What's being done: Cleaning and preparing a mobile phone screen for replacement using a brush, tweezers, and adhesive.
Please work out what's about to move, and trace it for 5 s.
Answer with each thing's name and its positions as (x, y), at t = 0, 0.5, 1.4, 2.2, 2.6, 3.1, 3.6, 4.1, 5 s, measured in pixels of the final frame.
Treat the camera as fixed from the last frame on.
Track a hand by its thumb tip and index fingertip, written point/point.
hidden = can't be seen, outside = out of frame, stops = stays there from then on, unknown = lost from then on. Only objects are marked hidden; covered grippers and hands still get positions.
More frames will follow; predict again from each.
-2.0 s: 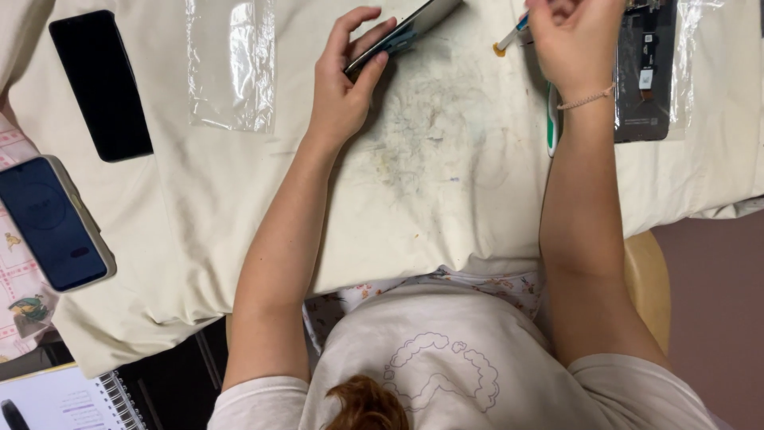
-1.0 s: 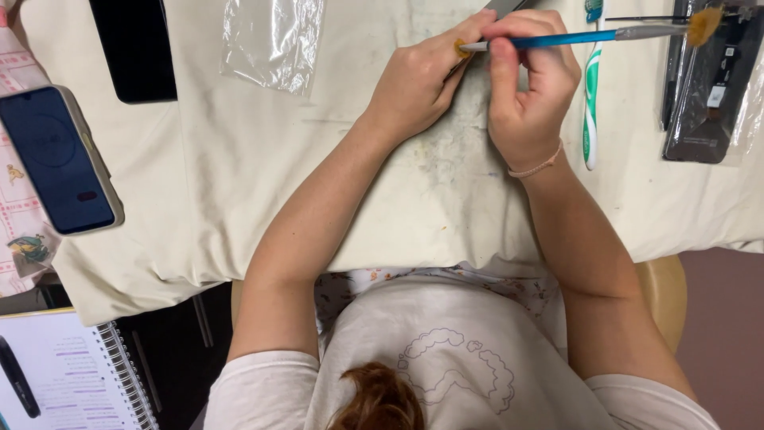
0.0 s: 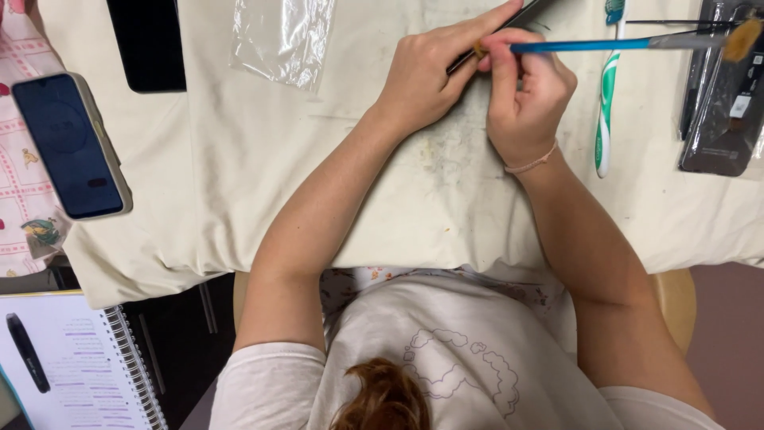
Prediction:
phone screen panel with flex cable: (501, 29) (493, 42) (518, 29) (516, 21) (526, 18) (524, 20) (518, 22) (517, 23) (526, 8)
blue-handled brush: (615, 44) (643, 24) (679, 8) hidden hidden hidden (623, 13) outside (606, 17)
left hand: (478, 59)/(513, 6) (485, 49)/(512, 13) (485, 48)/(514, 17) (481, 44)/(511, 13) (481, 47)/(513, 19) (480, 45)/(510, 15) (481, 46)/(512, 15) (484, 44)/(514, 14) (495, 48)/(519, 13)
right hand: (500, 47)/(482, 50) (526, 30)/(511, 32) (565, 9)/(547, 16) outside/(612, 2) outside outside outside outside/(562, 1) (524, 24)/(511, 45)

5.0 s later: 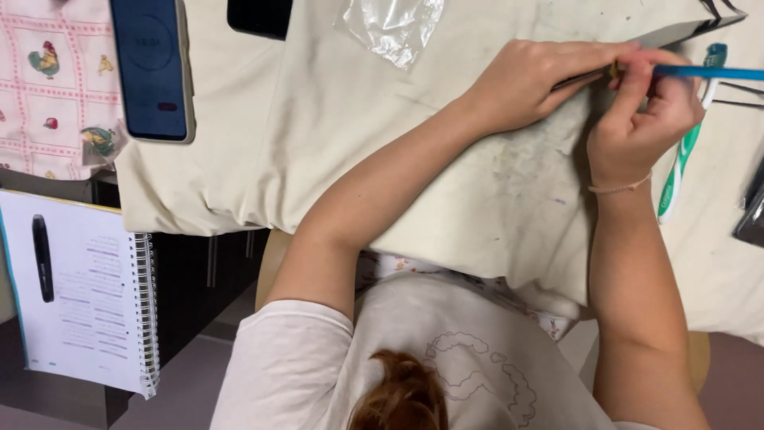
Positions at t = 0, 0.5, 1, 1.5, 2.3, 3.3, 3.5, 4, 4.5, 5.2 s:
phone screen panel with flex cable: (639, 48) (619, 59) (606, 67) (605, 64) (611, 61) (618, 61) (617, 60) (614, 62) (608, 62) (623, 59)
blue-handled brush: (728, 73) (730, 93) (688, 116) (672, 124) (626, 158) (655, 144) (687, 136) (761, 100) outside outside
left hand: (592, 78)/(631, 50) (579, 82)/(627, 47) (575, 80)/(631, 46) (587, 76)/(633, 41) (582, 76)/(626, 41) (576, 81)/(621, 49) (582, 76)/(625, 50) (579, 76)/(625, 48) (583, 73)/(626, 49) (587, 73)/(625, 46)
right hand: (645, 61)/(617, 78) (629, 70)/(605, 73) (600, 79)/(579, 81) (583, 83)/(563, 84) (564, 78)/(562, 80) (595, 77)/(583, 68) (616, 70)/(604, 62) (632, 64)/(624, 58) (679, 48)/(665, 46) (717, 34)/(707, 32)

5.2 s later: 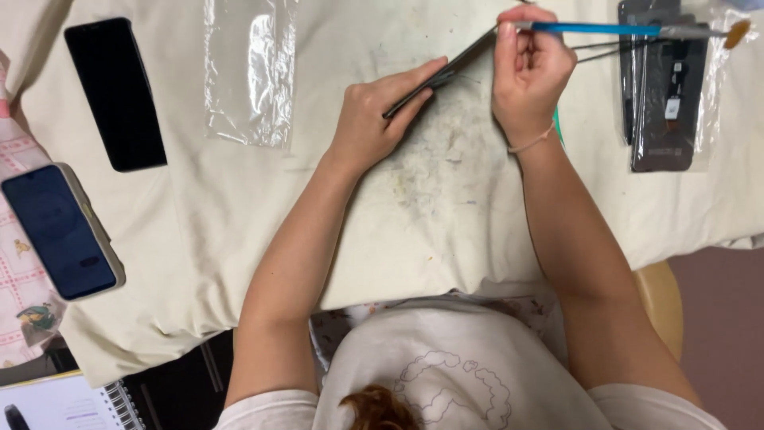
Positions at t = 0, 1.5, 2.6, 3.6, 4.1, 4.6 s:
blue-handled brush: (621, 29) hidden (501, 123) (504, 127) (541, 80) (585, 43)

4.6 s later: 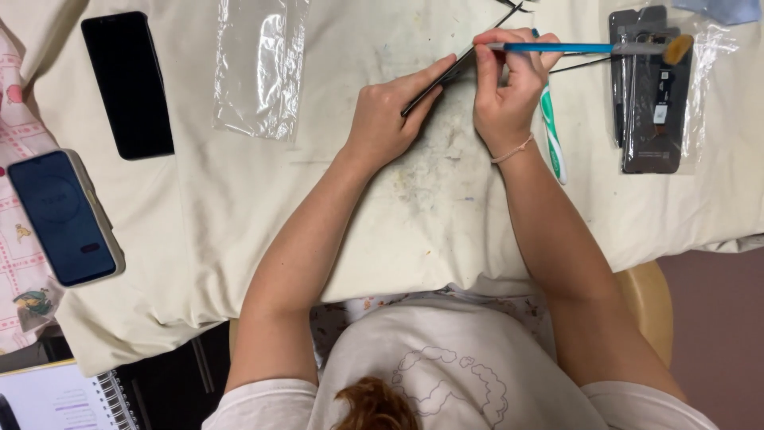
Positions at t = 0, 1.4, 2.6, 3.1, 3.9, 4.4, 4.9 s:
phone screen panel with flex cable: (461, 63) (440, 26) (458, 36) (462, 38) (459, 35) (458, 41) (465, 30)
blue-handled brush: (581, 48) (562, 24) (642, 6) (611, 14) (589, 87) (617, 18) outside
left hand: (435, 88)/(451, 58) (449, 24)/outside (467, 34)/outside (463, 45)/outside (470, 48)/outside (466, 38)/outside (469, 32)/outside
right hand: (491, 38)/(481, 41) (477, 44)/(470, 41) outside/(492, 0) (468, 31)/(467, 33) (448, 58)/(440, 59) (481, 16)/(479, 18) outside

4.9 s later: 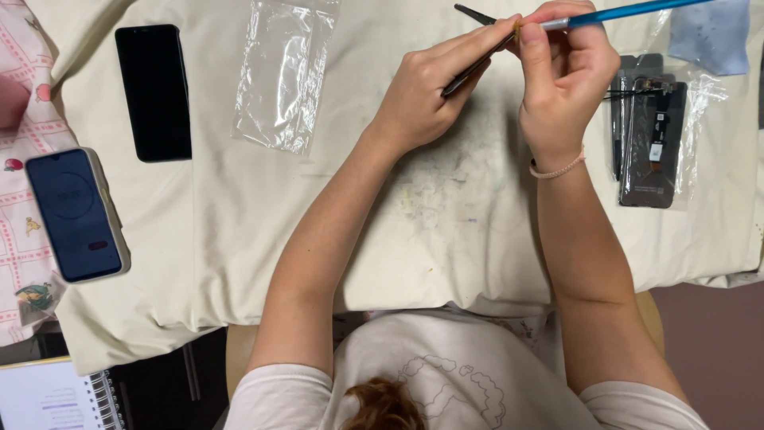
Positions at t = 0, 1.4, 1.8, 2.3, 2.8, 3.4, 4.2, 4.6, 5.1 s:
phone screen panel with flex cable: (480, 62) (479, 69) (478, 71) (478, 78) (476, 73) (481, 71) (476, 73) (481, 68) (485, 49)
blue-handled brush: (657, 6) (604, 106) (604, 120) (634, 48) (649, 50) (661, 41) (640, 66) (574, 117) (697, 35)
left hand: (483, 64)/(512, 24) (498, 91)/(517, 31) (489, 79)/(517, 31) (477, 76)/(520, 27) (480, 70)/(516, 28) (481, 71)/(519, 28) (488, 71)/(515, 28) (486, 90)/(516, 26) (465, 71)/(467, 41)
right hand: (530, 22)/(530, 24) (469, 89)/(465, 89) (474, 86)/(469, 84) (494, 67)/(489, 68) (493, 64)/(487, 64) (513, 46)/(507, 49) (487, 70)/(483, 70) (458, 97)/(455, 99) (541, 32)/(538, 35)

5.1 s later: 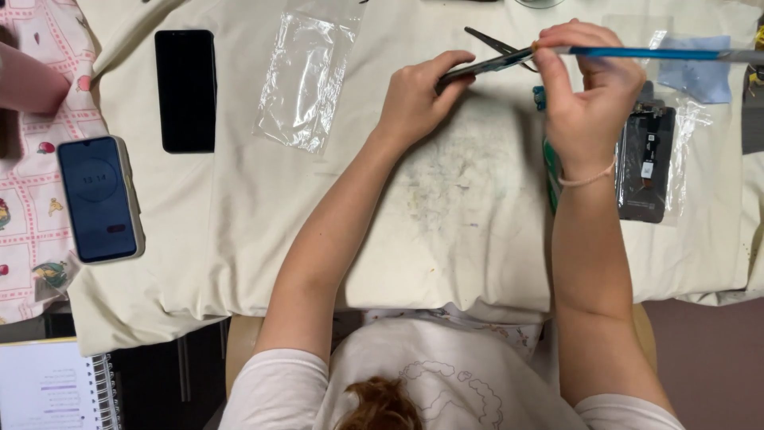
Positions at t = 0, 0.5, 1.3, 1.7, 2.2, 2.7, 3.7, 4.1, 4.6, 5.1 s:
phone screen panel with flex cable: (489, 64) (455, 109) (474, 119) (472, 116) (472, 119) (474, 118) stops
blue-handled brush: (674, 54) (602, 83) (558, 86) (572, 87) (555, 109) (503, 156) (535, 148) (579, 110) (619, 86) (628, 86)
left hand: (470, 83)/(473, 56) (430, 123)/(429, 99) (447, 145)/(468, 113) (448, 143)/(470, 113) (450, 144)/(471, 112) (445, 147)/(466, 111) (449, 144)/(465, 103) (448, 143)/(470, 110) stops
right hand: (540, 47)/(537, 49) (518, 77)/(511, 75) (542, 83)/(529, 105) (511, 95)/(499, 103) (491, 112)/(478, 116) (451, 135)/(445, 140) (451, 131)/(449, 136) (483, 104)/(481, 111) (529, 80)/(517, 83) (545, 79)/(529, 76)

